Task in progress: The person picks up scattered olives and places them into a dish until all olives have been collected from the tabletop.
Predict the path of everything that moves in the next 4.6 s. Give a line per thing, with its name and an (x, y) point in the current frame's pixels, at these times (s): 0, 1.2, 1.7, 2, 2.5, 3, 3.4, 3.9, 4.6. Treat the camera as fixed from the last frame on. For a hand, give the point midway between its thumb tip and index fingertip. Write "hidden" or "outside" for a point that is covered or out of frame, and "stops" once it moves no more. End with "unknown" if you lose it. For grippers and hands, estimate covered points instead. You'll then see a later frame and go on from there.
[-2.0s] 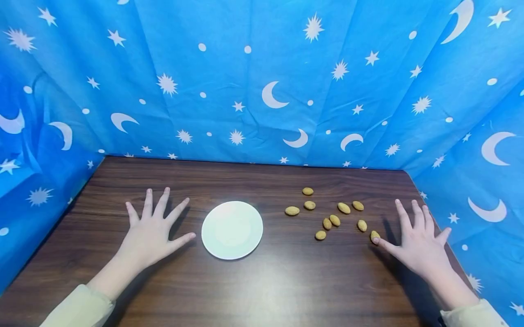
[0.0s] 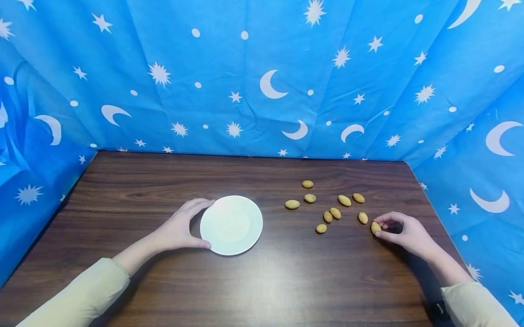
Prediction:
yellow-green olive: (376, 228) (335, 206) (298, 203) (275, 205) (243, 217) (234, 231) (234, 235) stops
right hand: (361, 225) (323, 204) (286, 201) (263, 204) (232, 216) (224, 230) (224, 234) (229, 224) (260, 201)

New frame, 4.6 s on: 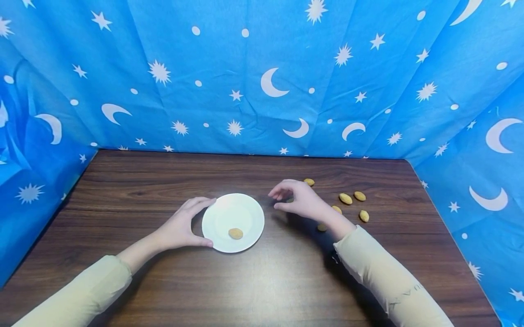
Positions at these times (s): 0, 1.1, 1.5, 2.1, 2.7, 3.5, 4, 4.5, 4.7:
yellow-green olive: hidden (293, 201) (292, 201) (282, 202) (258, 211) (242, 224) stops
right hand: (261, 200) (279, 200) (279, 199) (268, 201) (244, 209) (230, 223) (230, 224) (240, 209) (247, 201)

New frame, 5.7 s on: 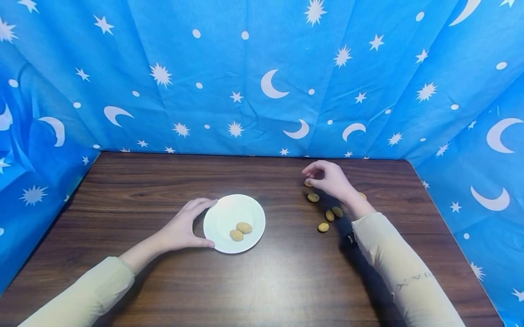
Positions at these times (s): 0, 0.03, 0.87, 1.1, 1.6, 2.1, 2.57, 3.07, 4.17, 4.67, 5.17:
yellow-green olive: (309, 183) (309, 183) (309, 182) (309, 182) (309, 182) (301, 181) (286, 184) (266, 196) (253, 218) stops
right hand: (293, 176) (294, 176) (298, 181) (298, 181) (298, 181) (291, 180) (276, 184) (256, 194) (242, 216) (244, 217) (255, 204)

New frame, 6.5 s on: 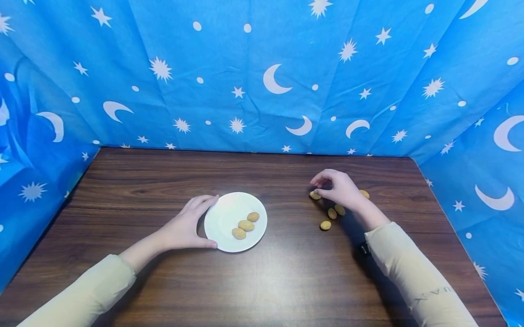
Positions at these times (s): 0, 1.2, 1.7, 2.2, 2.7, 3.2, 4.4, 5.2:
yellow-green olive: (315, 194) (314, 195) (313, 194) (300, 194) (280, 201) (259, 204) (249, 210) (250, 210)
right hand: (302, 187) (300, 192) (299, 192) (286, 192) (266, 199) (246, 201) (236, 209) (245, 205)

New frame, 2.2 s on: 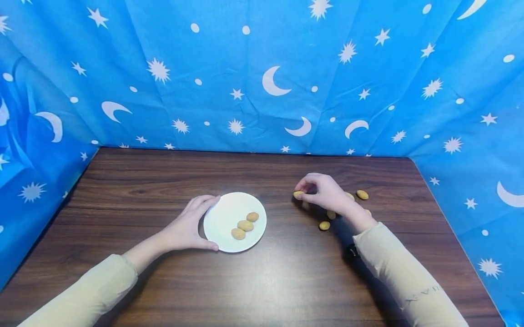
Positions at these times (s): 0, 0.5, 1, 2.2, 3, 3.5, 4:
yellow-green olive: (299, 194) (279, 202) (258, 205) (248, 211) stops
right hand: (285, 193) (265, 200) (245, 202) (235, 210) (244, 206) (266, 202) (289, 208)

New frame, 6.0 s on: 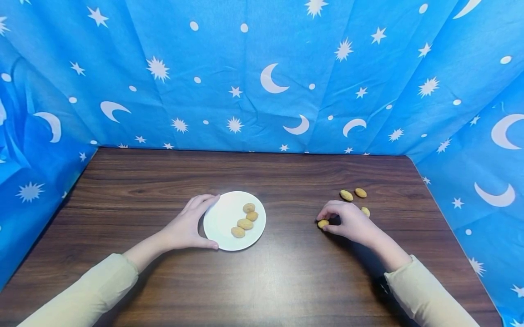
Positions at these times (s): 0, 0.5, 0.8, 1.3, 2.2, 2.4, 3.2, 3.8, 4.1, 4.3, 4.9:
yellow-green olive: (323, 223) (316, 222) (303, 218) (275, 213) (242, 210) (242, 211) stops
right hand: (309, 222) (301, 220) (289, 216) (260, 212) (228, 210) (227, 211) (227, 213) (237, 205) (251, 202) (262, 200) (296, 194)

